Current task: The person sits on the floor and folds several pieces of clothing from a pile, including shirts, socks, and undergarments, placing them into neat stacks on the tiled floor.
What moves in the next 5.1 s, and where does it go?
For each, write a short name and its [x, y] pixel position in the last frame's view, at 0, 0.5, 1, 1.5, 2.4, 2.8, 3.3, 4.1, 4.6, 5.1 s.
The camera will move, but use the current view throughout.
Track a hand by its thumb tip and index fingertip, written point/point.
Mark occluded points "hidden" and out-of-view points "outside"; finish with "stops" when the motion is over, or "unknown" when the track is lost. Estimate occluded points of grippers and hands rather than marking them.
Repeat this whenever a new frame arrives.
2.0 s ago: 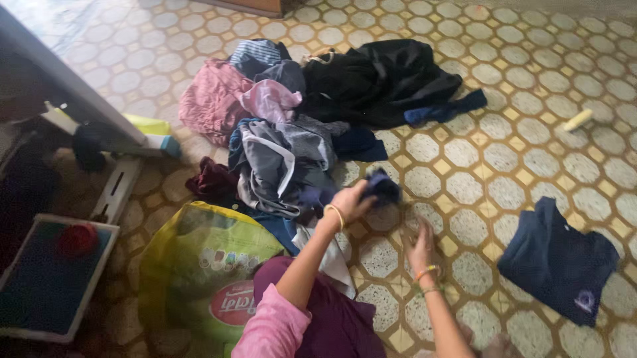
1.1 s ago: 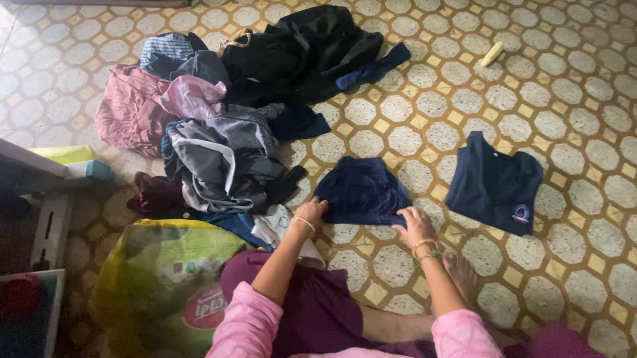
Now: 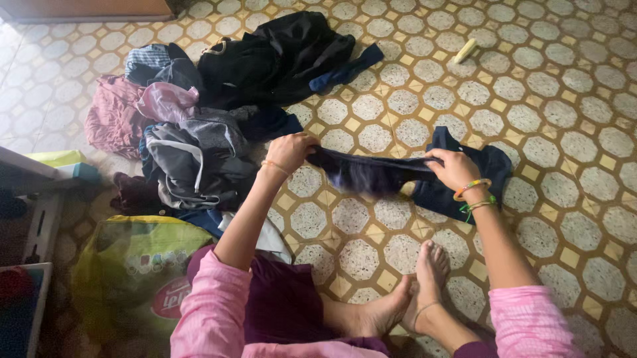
navy blue underwear: [370, 172] [358, 201] [362, 181] [361, 197] [354, 177] [346, 172] [337, 207] [355, 198] stops
left hand: [314, 150]/[316, 146] [307, 203]/[309, 200] [332, 162]/[329, 154] [360, 197]/[349, 187] [346, 171]/[350, 170] [338, 164]/[341, 164] [356, 192]/[347, 178] [346, 176]/[336, 167] [349, 183]/[350, 185] [341, 188]/[331, 166]
right hand: [427, 165]/[428, 158] [405, 214]/[405, 208] [396, 163]/[404, 158] [401, 191]/[408, 194] [364, 208]/[366, 194] [379, 204]/[390, 181] [348, 200]/[360, 169] [361, 192]/[360, 197] [366, 184]/[377, 181] [360, 194]/[370, 188]

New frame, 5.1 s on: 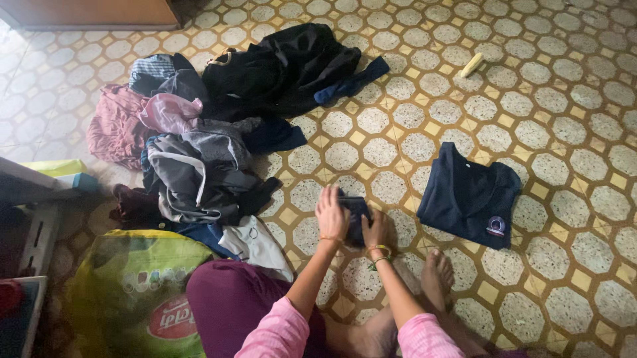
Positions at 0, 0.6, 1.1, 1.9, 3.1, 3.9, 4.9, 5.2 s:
navy blue underwear: [354, 219] [351, 218] [342, 223] [337, 224] [361, 199] [416, 170] stops
black sock: [261, 195] [261, 195] [261, 195] [261, 195] [261, 195] hidden [227, 189] [253, 195]
left hand: [345, 209]/[334, 186] [352, 211]/[340, 189] [344, 212]/[339, 190] [363, 226]/[357, 205] [293, 191]/[289, 180] [260, 161]/[244, 146] [267, 198]/[263, 189] [274, 198]/[265, 194]
right hand: [363, 215]/[374, 209] [354, 221]/[365, 220] [354, 217]/[359, 215] [354, 232]/[365, 225] [339, 221]/[331, 202] [321, 123]/[321, 115] [335, 210]/[336, 205] [330, 218]/[333, 204]

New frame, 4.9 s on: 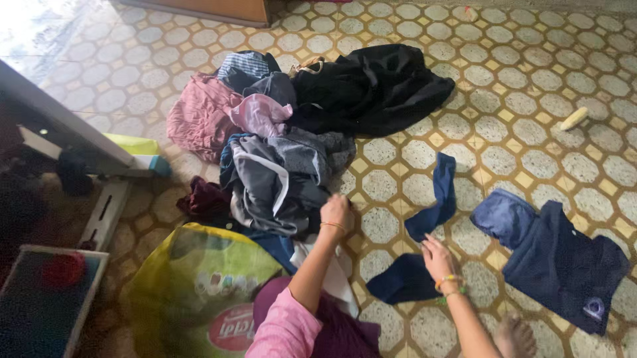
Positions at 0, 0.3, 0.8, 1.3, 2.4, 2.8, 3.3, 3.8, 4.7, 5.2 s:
dark navy sock: [403, 279] [403, 279] [403, 279] [403, 279] [403, 279] [403, 279] [426, 275] [432, 245] [451, 249] [395, 247]
black sock: [318, 199] [354, 210] [452, 252] [441, 274] [457, 257] [419, 234] [412, 247] stops
left hand: [346, 213]/[343, 203] [361, 217]/[351, 210] [429, 223]/[429, 217] [378, 242]/[371, 228] [432, 268]/[421, 266] [398, 242]/[382, 231] [428, 262]/[420, 252] [375, 235]/[368, 223] [467, 256]/[458, 256] [396, 249]/[383, 241]
right hand: [423, 242]/[423, 236] [426, 252]/[431, 238] [455, 277]/[462, 270] [470, 279]/[480, 269] [471, 248]/[472, 240] [458, 240]/[464, 232] [455, 269]/[461, 261] [508, 251]/[507, 246] [472, 256]/[475, 251] [464, 260]/[461, 251]

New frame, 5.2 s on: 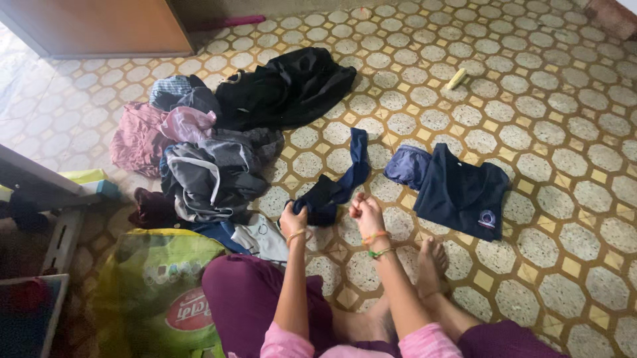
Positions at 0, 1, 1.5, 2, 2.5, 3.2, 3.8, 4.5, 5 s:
dark navy sock: [318, 211] [355, 210] [357, 206] [346, 211] [344, 207] [366, 207] [364, 211] [372, 202] [372, 204]
left hand: [307, 206]/[298, 203] [346, 213]/[340, 215] [350, 211]/[346, 202] [350, 213]/[348, 207] [345, 212]/[338, 203] [359, 210]/[351, 203] [358, 215]/[357, 204] [353, 198]/[351, 193] [358, 201]/[356, 198]
right hand: [357, 201]/[356, 195] [359, 211]/[366, 201] [365, 214]/[370, 205] [364, 215]/[367, 209] [354, 214]/[362, 211] [371, 214]/[377, 204] [376, 217]/[376, 203] [368, 212]/[380, 202] [376, 210]/[382, 203]

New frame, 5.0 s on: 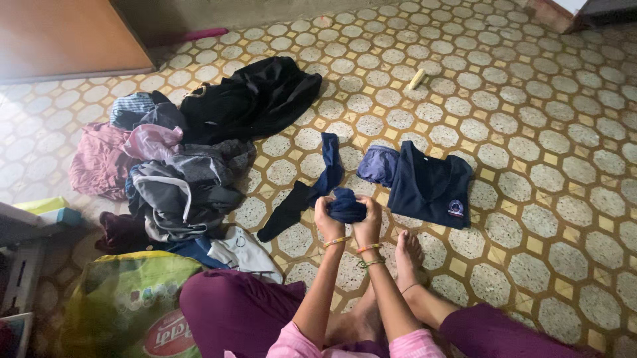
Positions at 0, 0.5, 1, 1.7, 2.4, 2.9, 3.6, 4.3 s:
dark navy sock: [346, 206] [345, 207] [351, 209] [337, 202] [338, 199] [339, 195] [325, 225] [330, 217]
left hand: [335, 205]/[333, 202] [339, 199]/[340, 189] [347, 224]/[350, 216] [334, 206]/[342, 201] [250, 192]/[254, 202] [236, 192]/[245, 189] [267, 220]/[257, 220] [325, 224]/[323, 209]
right hand: [354, 212]/[359, 204] [350, 221]/[353, 203] [361, 202]/[364, 187] [339, 197]/[346, 181] [421, 172]/[428, 184] [424, 178]/[426, 197] [373, 200]/[386, 201] [364, 204]/[371, 198]

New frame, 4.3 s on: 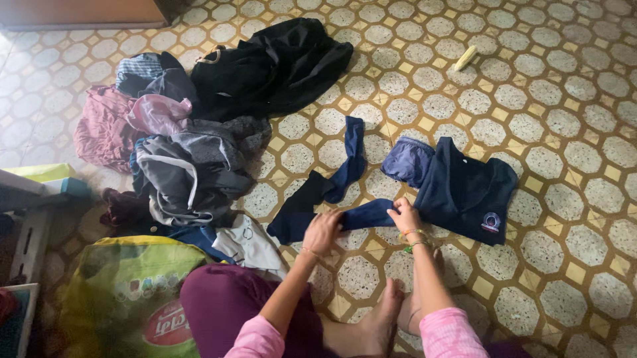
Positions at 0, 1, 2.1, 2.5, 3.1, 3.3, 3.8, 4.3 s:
dark navy sock: [346, 218] [344, 217] [354, 227] [360, 225] [355, 227] [349, 225] [345, 230] [339, 230]
left hand: [341, 227]/[340, 210] [315, 219]/[305, 207] [322, 220]/[320, 217] [322, 224]/[322, 224] [325, 211]/[327, 208] [315, 209]/[323, 215] [330, 231]/[325, 217] [359, 211]/[355, 208]
right hand: [385, 207]/[394, 201] [383, 204]/[389, 196] [394, 210]/[404, 206] [407, 213]/[417, 207] [390, 202]/[402, 195] [323, 227]/[333, 210] [366, 228]/[367, 226] [367, 234]/[370, 229]

